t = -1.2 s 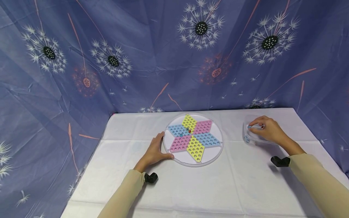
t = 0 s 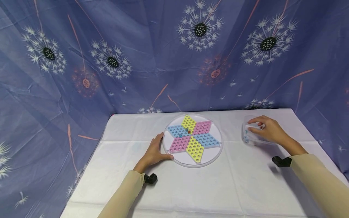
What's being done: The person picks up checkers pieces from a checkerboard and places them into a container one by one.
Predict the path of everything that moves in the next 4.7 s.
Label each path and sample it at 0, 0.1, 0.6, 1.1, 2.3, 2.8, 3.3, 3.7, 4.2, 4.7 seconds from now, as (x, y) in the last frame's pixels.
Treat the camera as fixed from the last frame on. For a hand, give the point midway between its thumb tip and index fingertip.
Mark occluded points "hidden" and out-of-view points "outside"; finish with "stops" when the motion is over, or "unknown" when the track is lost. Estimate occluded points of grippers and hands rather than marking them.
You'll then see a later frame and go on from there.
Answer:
right hand: (252, 126) (252, 126) (243, 117) (232, 114) (205, 118) (194, 125) (192, 132) stops

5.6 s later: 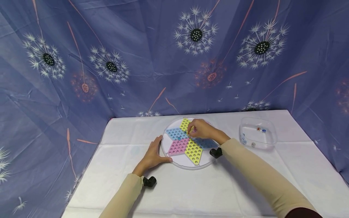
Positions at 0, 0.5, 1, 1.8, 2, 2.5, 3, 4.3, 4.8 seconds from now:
red glass marble: (188, 133) (187, 125) (187, 122) (192, 121) (198, 121) (219, 118) (238, 117) (245, 126) (245, 127)
right hand: (192, 135) (190, 127) (190, 124) (196, 123) (202, 122) (222, 119) (241, 118) (249, 128) (248, 128)

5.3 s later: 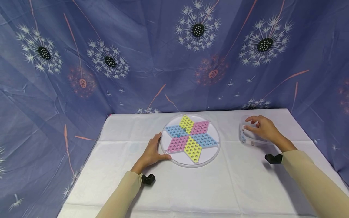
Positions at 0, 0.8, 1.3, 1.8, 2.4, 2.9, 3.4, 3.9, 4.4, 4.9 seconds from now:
right hand: (248, 124) (248, 123) (240, 118) (232, 116) (222, 115) (208, 115) (198, 117) (189, 124) (188, 130) (188, 131)

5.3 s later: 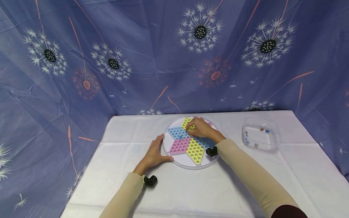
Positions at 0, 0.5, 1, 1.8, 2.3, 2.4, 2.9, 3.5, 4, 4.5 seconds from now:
dark blue glass marble: (187, 131) (187, 131) (187, 131) (186, 125) (185, 118) (185, 118) (190, 118) (208, 116) (227, 115) (242, 116)
right hand: (190, 133) (190, 132) (190, 133) (189, 126) (189, 120) (189, 120) (193, 120) (212, 117) (231, 116) (247, 117)

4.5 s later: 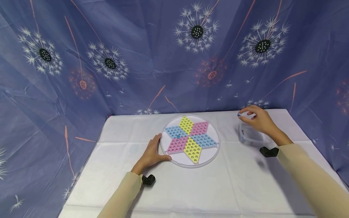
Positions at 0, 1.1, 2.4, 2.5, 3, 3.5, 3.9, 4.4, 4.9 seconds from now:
dark blue glass marble: (238, 115) (246, 122) hidden hidden hidden hidden hidden hidden hidden
right hand: (243, 116) (249, 123) (248, 124) (248, 124) (247, 123) (240, 120) (233, 120) (222, 119) (210, 119)

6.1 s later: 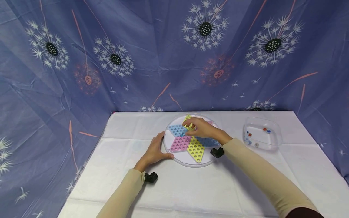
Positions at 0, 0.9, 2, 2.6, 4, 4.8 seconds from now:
light blue glass marble: (182, 134) (182, 135) (182, 135) (182, 131) (187, 122) (215, 116)
right hand: (187, 130) (185, 137) (185, 137) (185, 133) (190, 123) (219, 118)

